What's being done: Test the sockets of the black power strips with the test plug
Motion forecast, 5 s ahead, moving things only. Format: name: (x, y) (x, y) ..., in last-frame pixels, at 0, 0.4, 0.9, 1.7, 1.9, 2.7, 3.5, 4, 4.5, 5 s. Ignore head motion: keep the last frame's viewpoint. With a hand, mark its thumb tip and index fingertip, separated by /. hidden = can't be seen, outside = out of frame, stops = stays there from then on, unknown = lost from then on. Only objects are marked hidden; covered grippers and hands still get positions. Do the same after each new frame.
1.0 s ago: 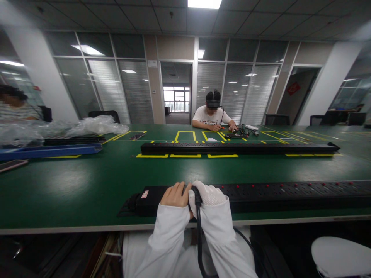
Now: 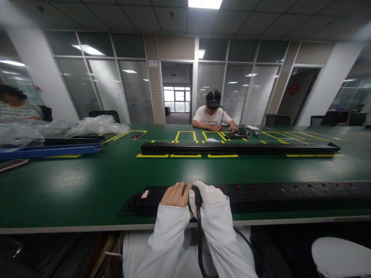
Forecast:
left hand: (189, 191)/(191, 183) (189, 192)/(191, 183) (188, 191)/(191, 182) (189, 191)/(191, 183) (189, 191)/(191, 183) (189, 195)/(191, 184) (194, 202)/(191, 185) (195, 202)/(192, 185) (192, 200)/(191, 185) (198, 203)/(192, 183)
right hand: (194, 192)/(195, 185) (194, 192)/(195, 185) (194, 191)/(195, 185) (195, 192)/(195, 185) (194, 192)/(195, 185) (196, 186)/(196, 186) (196, 184)/(196, 187) (195, 183)/(196, 188) unknown

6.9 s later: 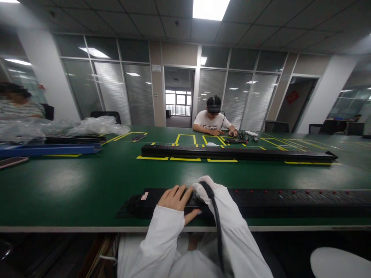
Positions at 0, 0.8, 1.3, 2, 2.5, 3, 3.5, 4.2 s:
black test plug with cable: (205, 188) (218, 189) (211, 195) (212, 196) (197, 196) stops
long black power strip: (267, 203) (267, 203) (267, 203) (266, 203) (249, 200) stops
left hand: (196, 205)/(192, 188) (207, 206)/(193, 183) (208, 208)/(200, 184) (203, 207)/(202, 188) (190, 205)/(190, 187) (192, 204)/(190, 187) stops
right hand: (199, 183)/(201, 182) (211, 187)/(214, 185) (204, 190)/(208, 187) (201, 191)/(207, 189) (194, 188)/(194, 189) stops

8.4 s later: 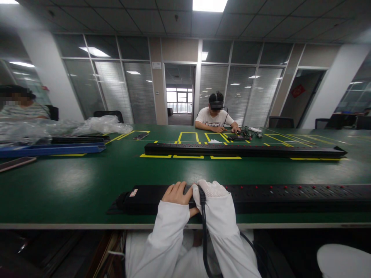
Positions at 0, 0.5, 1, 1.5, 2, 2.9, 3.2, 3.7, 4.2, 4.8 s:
black test plug with cable: (202, 194) (201, 194) (201, 194) (201, 194) (202, 194) (201, 194) (201, 194) (203, 192) (205, 193) (241, 186)
right hand: (198, 187)/(199, 188) (197, 187)/(199, 188) (198, 187)/(199, 188) (197, 187)/(199, 189) (198, 187)/(199, 189) (198, 187)/(199, 188) (198, 187)/(199, 188) (198, 186)/(199, 188) (199, 184)/(200, 185) (232, 184)/(228, 179)

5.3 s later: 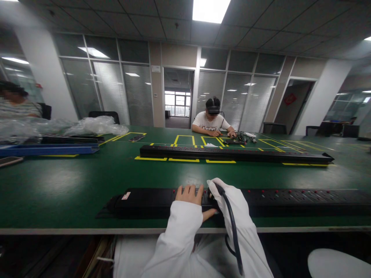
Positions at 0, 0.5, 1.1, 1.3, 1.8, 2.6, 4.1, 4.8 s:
black test plug with cable: (222, 193) (212, 197) (196, 200) stops
long black power strip: (249, 202) (248, 203) (226, 205) stops
left hand: (214, 209)/(202, 185) (205, 208)/(202, 186) (187, 208)/(188, 190) stops

